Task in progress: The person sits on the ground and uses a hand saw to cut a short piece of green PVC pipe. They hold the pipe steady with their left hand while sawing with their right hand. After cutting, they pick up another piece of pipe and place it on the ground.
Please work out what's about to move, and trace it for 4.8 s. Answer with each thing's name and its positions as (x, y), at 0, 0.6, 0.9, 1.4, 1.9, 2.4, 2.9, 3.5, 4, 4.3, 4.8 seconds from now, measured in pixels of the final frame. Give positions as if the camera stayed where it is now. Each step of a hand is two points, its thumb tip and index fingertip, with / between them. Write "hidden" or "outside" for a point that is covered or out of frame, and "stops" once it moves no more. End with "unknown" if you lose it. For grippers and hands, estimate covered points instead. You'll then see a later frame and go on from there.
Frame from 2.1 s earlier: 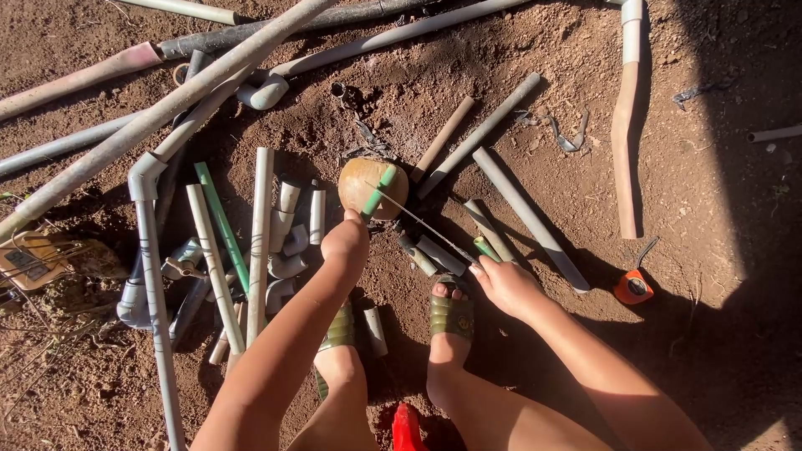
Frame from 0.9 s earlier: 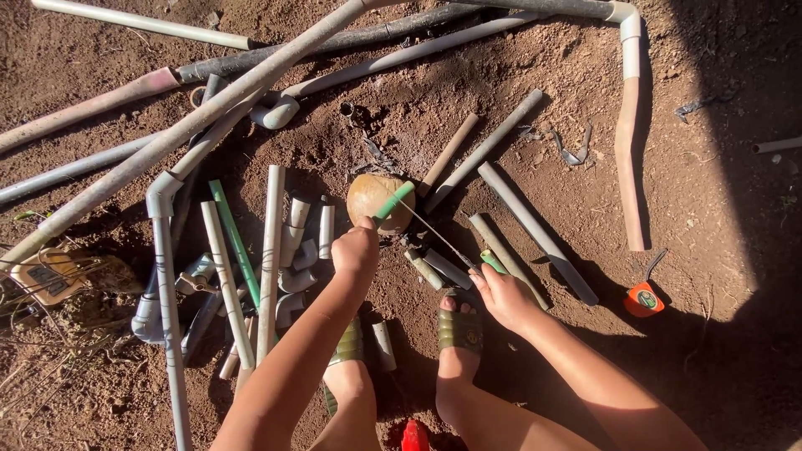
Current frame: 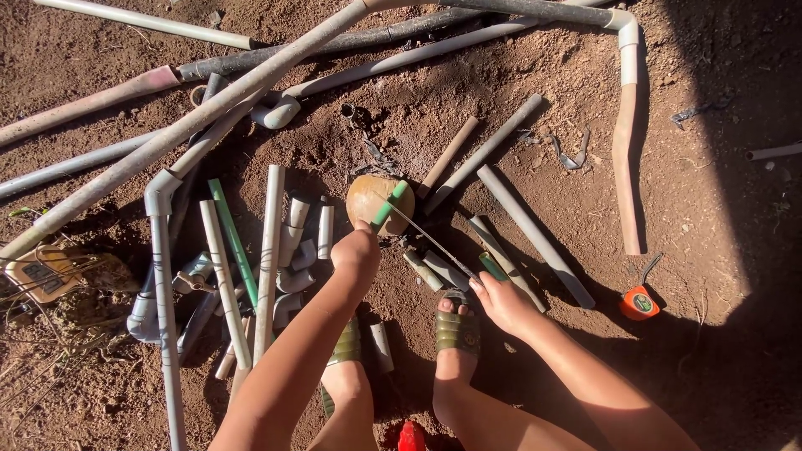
thin hand saw blade: (427, 236) (428, 235) (411, 224) (427, 237) (431, 238) (416, 229) (420, 232) (410, 223) (430, 238) (410, 224) (435, 239)
left hand: (371, 240)/(367, 236) (355, 250)/(350, 250) (361, 255)/(357, 250) (365, 249)/(357, 248) (370, 241)/(363, 246) (380, 236)/(363, 234) (376, 227)/(361, 234) (364, 240)/(369, 234) (382, 228)/(363, 238) (378, 231)/(362, 238) (363, 242)/(368, 234)
right hand: (476, 288)/(481, 290) (470, 285)/(476, 282) (454, 271)/(461, 266) (476, 290)/(481, 282) (473, 288)/(479, 282) (466, 278)/(470, 272) (471, 286)/(475, 280) (454, 268)/(461, 262) (479, 286)/(484, 279) (453, 269)/(460, 264) (485, 283)/(489, 280)

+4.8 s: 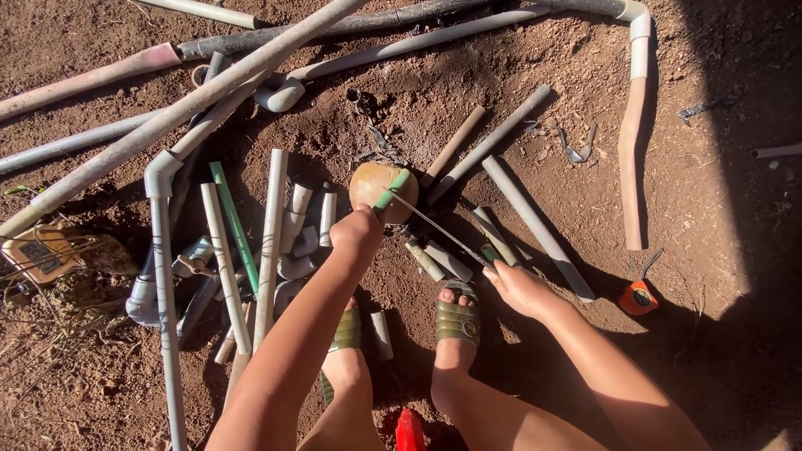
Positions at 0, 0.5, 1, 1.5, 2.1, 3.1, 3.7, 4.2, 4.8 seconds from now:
thin hand saw blade: (440, 228) (429, 221) (416, 211) (430, 221) (439, 232) (427, 225) (439, 234) (438, 227) (436, 218)
left hand: (367, 229)/(372, 221) (368, 227)/(371, 225) (378, 223)/(366, 226) (373, 222)/(366, 225) (380, 218)/(365, 225) (361, 241)/(358, 210) (370, 225)/(368, 226) (372, 228)/(376, 225) (368, 231)/(369, 230)
right hand: (490, 274)/(493, 271) (480, 276)/(485, 281) (456, 255)/(466, 270) (476, 273)/(486, 287) (485, 285)/(491, 296) (480, 282)/(477, 257) (490, 292)/(489, 283) (492, 280)/(494, 275) (467, 265)/(468, 266)

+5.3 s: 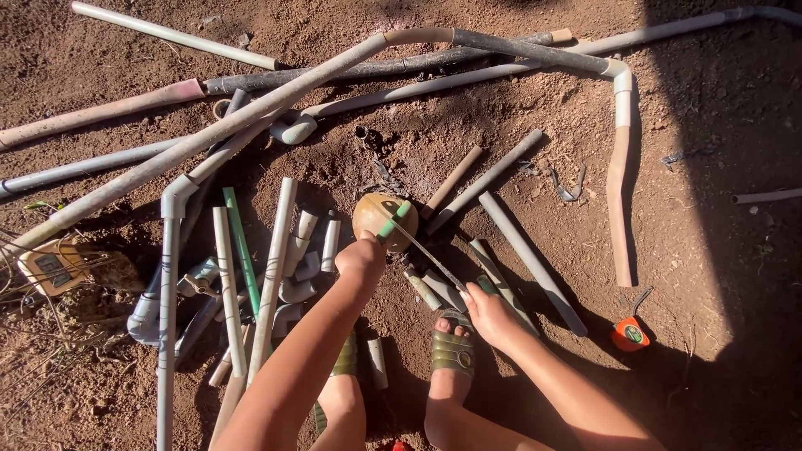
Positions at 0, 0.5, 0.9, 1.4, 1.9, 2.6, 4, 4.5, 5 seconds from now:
thin hand saw blade: (420, 246) (425, 249) (431, 253) (416, 240) (420, 244) (418, 239) (426, 245) (436, 256) (424, 250)
right hand: (465, 297)/(464, 292) (472, 299)/(474, 290) (482, 305)/(484, 296) (456, 284)/(460, 278) (464, 287)/(467, 282) (458, 283)/(462, 279) (464, 288)/(467, 287) (491, 308)/(493, 303) (472, 302)/(476, 298)

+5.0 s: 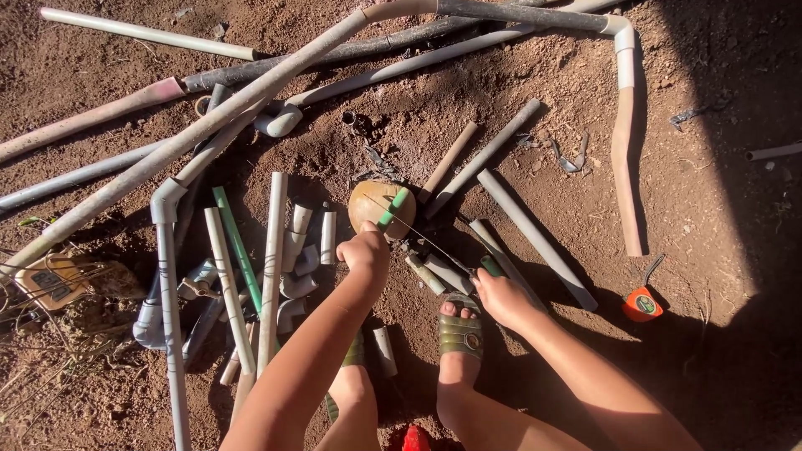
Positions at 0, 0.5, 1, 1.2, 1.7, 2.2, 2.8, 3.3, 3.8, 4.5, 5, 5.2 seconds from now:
thin hand saw blade: (422, 237) (442, 241) (449, 238) (439, 245) (434, 239) (426, 243) (434, 250) (419, 236) (406, 227) (422, 237) (407, 224) (425, 237)
right hand: (475, 286)/(479, 281) (485, 281)/(480, 280) (479, 283)/(479, 279) (478, 291)/(477, 282) (478, 289)/(478, 282) (478, 291)/(479, 283) (486, 303)/(489, 297) (465, 284)/(471, 281) (452, 272)/(461, 270) (478, 283)/(484, 278) (449, 262)/(458, 262) (483, 284)/(487, 280)

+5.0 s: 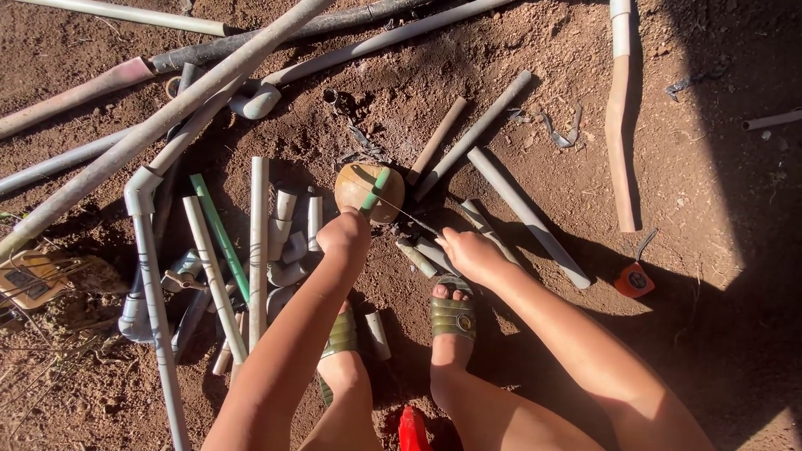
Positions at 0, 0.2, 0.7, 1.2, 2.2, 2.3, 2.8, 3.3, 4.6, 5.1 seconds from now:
thin hand saw blade: (396, 207) (415, 220) (400, 211) (418, 223) (402, 213) (398, 211) (417, 222) (420, 225) (405, 218) (411, 219)
right hand: (439, 246)/(448, 245) (474, 267)/(479, 262) (449, 254)/(458, 254) (478, 273)/(482, 277) (452, 257)/(463, 262) (441, 252)/(452, 262) (470, 270)/(479, 280) (471, 270)/(481, 280) (453, 265)/(463, 274) (464, 265)/(476, 274)

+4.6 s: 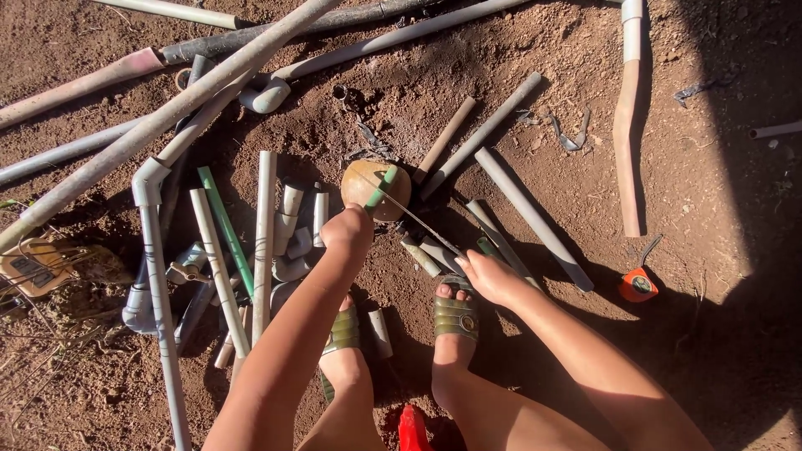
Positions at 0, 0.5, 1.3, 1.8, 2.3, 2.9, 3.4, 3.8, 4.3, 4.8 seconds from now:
thin hand saw blade: (411, 214) (417, 216) (410, 211) (433, 230) (416, 218) (402, 208) (411, 215) (419, 221) (434, 231) (434, 214)
right hand: (458, 262)/(467, 272) (470, 263)/(480, 272) (456, 254)/(466, 261) (481, 273)/(487, 278) (468, 260)/(475, 264) (444, 240)/(453, 262) (460, 249)/(465, 283) (465, 262)/(473, 292) (485, 270)/(491, 299) (480, 257)/(473, 285)

